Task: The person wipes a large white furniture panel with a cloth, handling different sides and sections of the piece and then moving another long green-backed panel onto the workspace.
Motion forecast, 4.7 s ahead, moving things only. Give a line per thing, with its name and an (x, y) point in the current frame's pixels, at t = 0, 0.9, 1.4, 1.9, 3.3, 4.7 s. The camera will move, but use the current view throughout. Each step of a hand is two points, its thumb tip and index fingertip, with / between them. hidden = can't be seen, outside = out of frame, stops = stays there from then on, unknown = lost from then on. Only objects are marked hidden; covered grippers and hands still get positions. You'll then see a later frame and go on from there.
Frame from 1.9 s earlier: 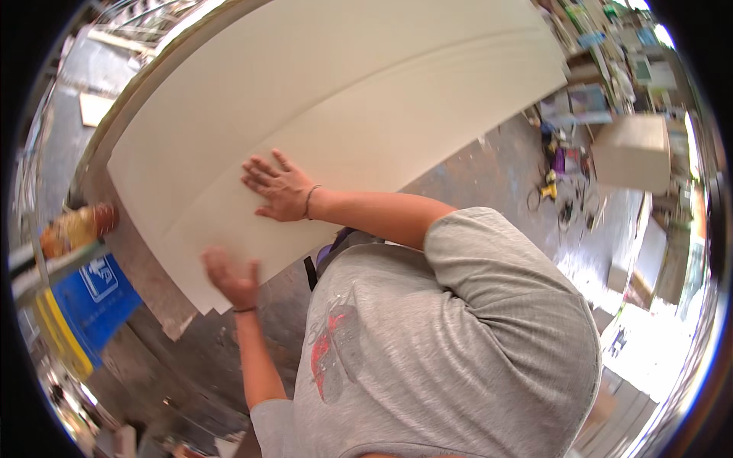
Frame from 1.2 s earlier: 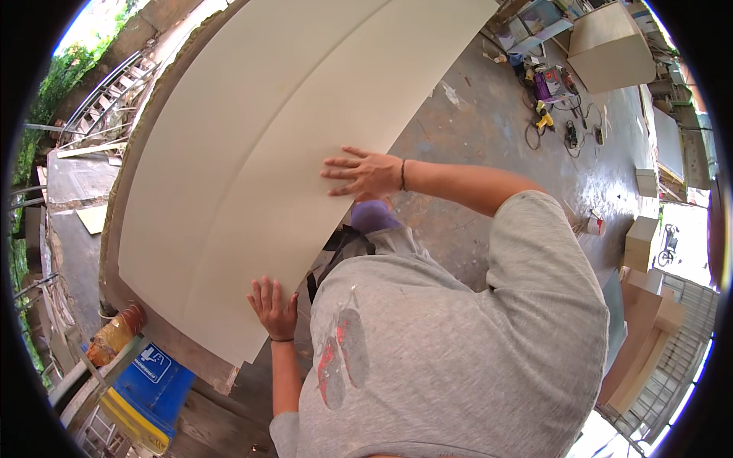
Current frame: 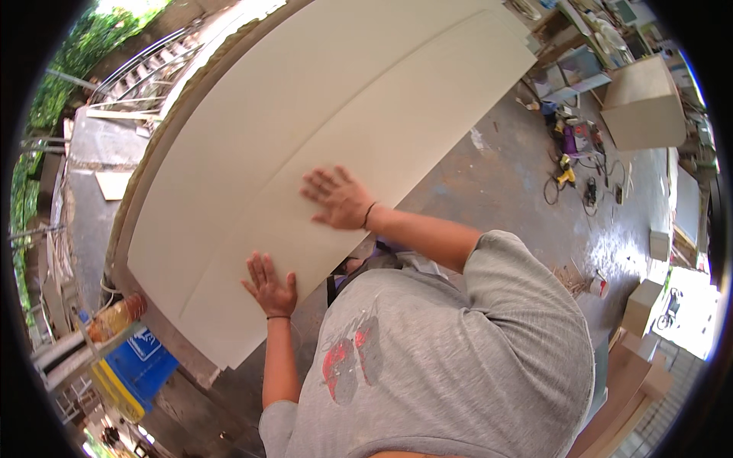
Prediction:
left hand: (292, 271)/(265, 253) (296, 184)/(265, 173) (292, 198)/(260, 189) (287, 197)/(257, 187) (260, 249)/(234, 254) (231, 334)/(220, 346)
right hand: (315, 217)/(304, 189) (405, 97)/(412, 74) (466, 32)/(480, 26) (476, 42)/(488, 34) (396, 93)/(398, 67) (331, 214)/(320, 177)

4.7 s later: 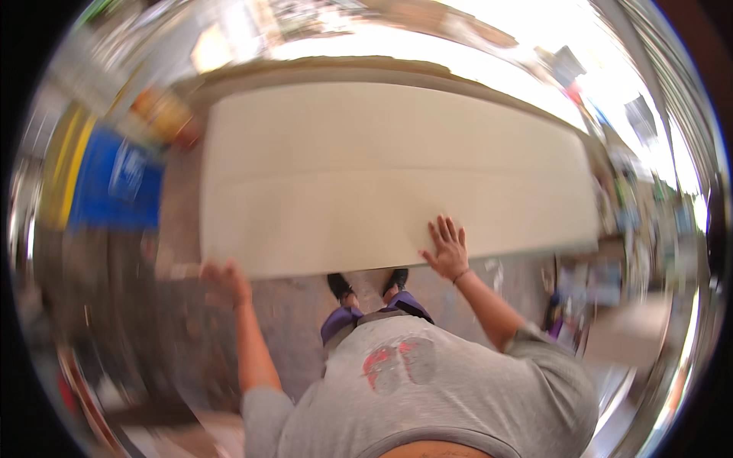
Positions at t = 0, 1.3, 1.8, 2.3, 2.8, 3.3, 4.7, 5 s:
crumpled off-white wiping cloth: (603, 211) (603, 211) (603, 211) (603, 211) (596, 208) (614, 208) (578, 221) (551, 199)
left hand: (230, 264)/(205, 263) (503, 238)/(505, 224) (550, 211)/(547, 191) (553, 198)/(548, 180) (567, 240)/(561, 222) (587, 232)/(575, 217) (530, 216)/(518, 208) (529, 216)/(517, 208)
right hand: (421, 249)/(434, 219) (466, 374)/(465, 375) (531, 343)/(529, 344) (578, 282)/(576, 281) (590, 208)/(596, 196) (617, 206)/(610, 198) (576, 225)/(571, 225) (551, 206)/(545, 204)

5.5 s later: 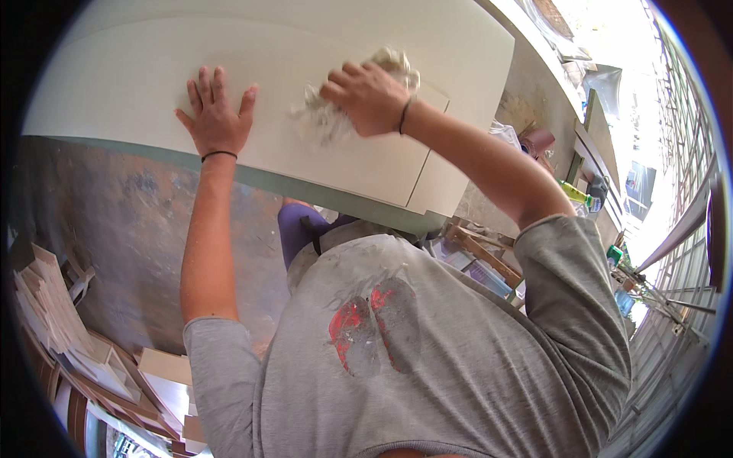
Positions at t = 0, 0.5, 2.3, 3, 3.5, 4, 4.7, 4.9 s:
crumpled off-white wiping cloth: (355, 97) (358, 141) (204, 54) (160, 86) (239, 73) (130, 59) (139, 86) (103, 92)
left hand: (253, 91)/(219, 68) (241, 86)/(212, 66) (167, 124)/(171, 129) (151, 145)/(178, 119) (131, 120)/(138, 129) (148, 124)/(150, 132) (78, 131)/(95, 116) (77, 136)/(96, 116)
right hand: (351, 112)/(332, 95) (351, 153)/(335, 143) (217, 56)/(187, 59) (174, 86)/(146, 94) (242, 82)/(217, 86) (138, 61)/(116, 70) (137, 94)/(121, 100) (103, 98)/(89, 106)

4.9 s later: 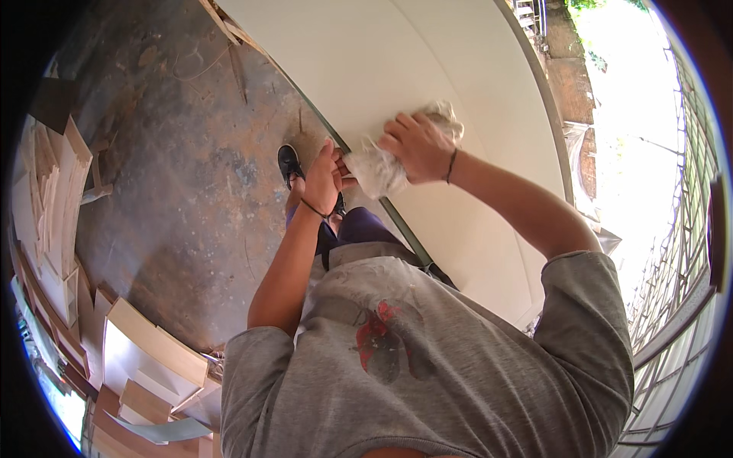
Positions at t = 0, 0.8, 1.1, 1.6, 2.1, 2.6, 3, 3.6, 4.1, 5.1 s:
crumpled off-white wiping cloth: (403, 149) (434, 129) (375, 43) (358, 48) outside outside (408, 79) outside outside outside
left hand: (325, 137)/(358, 143) (310, 84)/(304, 96) (317, 86)/(313, 95) (337, 95)/(327, 97) (354, 96)/(339, 101) (312, 71)/(311, 79) (272, 30)/(271, 38) (273, 48)/(270, 56) (279, 48)/(268, 52) (180, 171)/(180, 170)
right hand: (404, 159)/(385, 144) (436, 146)/(420, 128) (385, 64)/(360, 48) (374, 69)/(347, 49) outside outside (405, 100)/(386, 81) outside outside (178, 15)/(175, 4)

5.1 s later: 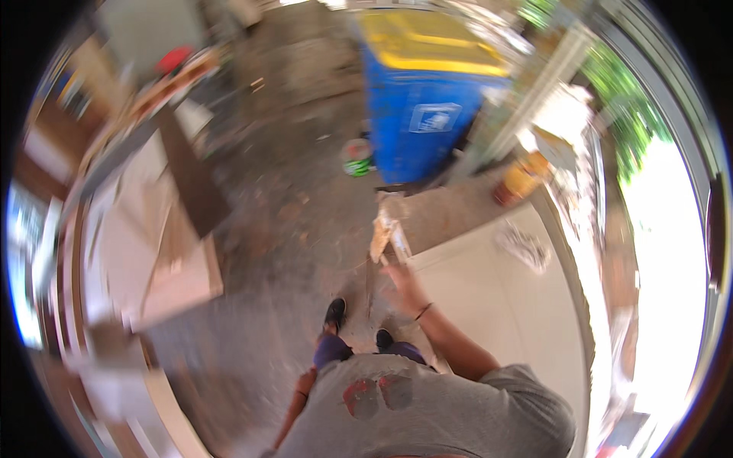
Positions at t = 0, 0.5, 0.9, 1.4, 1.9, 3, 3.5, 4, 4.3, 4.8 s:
large white panel with green backing: (521, 355) (521, 355) (521, 355) (521, 355) (521, 355) (547, 429) (559, 426) (559, 444) (562, 445) outside
left hand: (316, 372)/(313, 368) (361, 319)/(383, 293) (435, 330)/(461, 314) (458, 383)/(491, 380) (468, 427)/(491, 433) (505, 454)/outside (521, 457)/outside outside (528, 454)/outside (535, 456)/outside
right hand: (386, 288)/(384, 273) (391, 375)/(398, 367) (307, 431)/(303, 428) (303, 438)/(306, 435) (289, 440)/(289, 439) outside outside outside outside outside

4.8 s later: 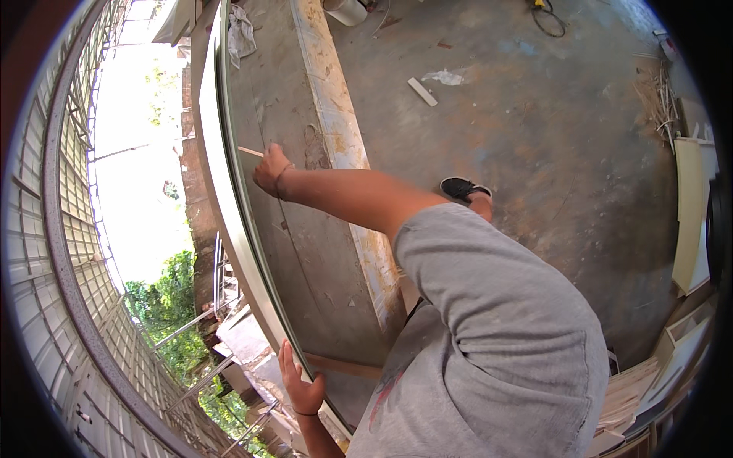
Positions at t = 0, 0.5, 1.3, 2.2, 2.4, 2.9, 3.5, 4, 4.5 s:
large white panel with green backing: (231, 218) (271, 271) (276, 275) (297, 246) (304, 248) stops
pale cream wooden strip: (254, 153) (446, 132) (506, 117) stops
orange-brown wooden strip: (344, 366) (344, 366) hidden (547, 271) (564, 213) (525, 168) (408, 297) stops
left hand: (314, 375)/(288, 340) (324, 368)/(297, 337) (345, 350)/(312, 320) (395, 294)/(366, 275) (388, 282)/(354, 277) (365, 292)/(344, 299) (337, 367)/(332, 381) (344, 407)/(342, 415) (328, 400)/(330, 400)
right hand: (269, 178)/(271, 176) (505, 200)/(493, 175) (393, 378)/(378, 376) (618, 246)/(599, 223) (607, 222)/(593, 194) (589, 171)/(578, 143) (515, 176)/(513, 164) (547, 156)/(542, 152) (485, 227)/(482, 209)

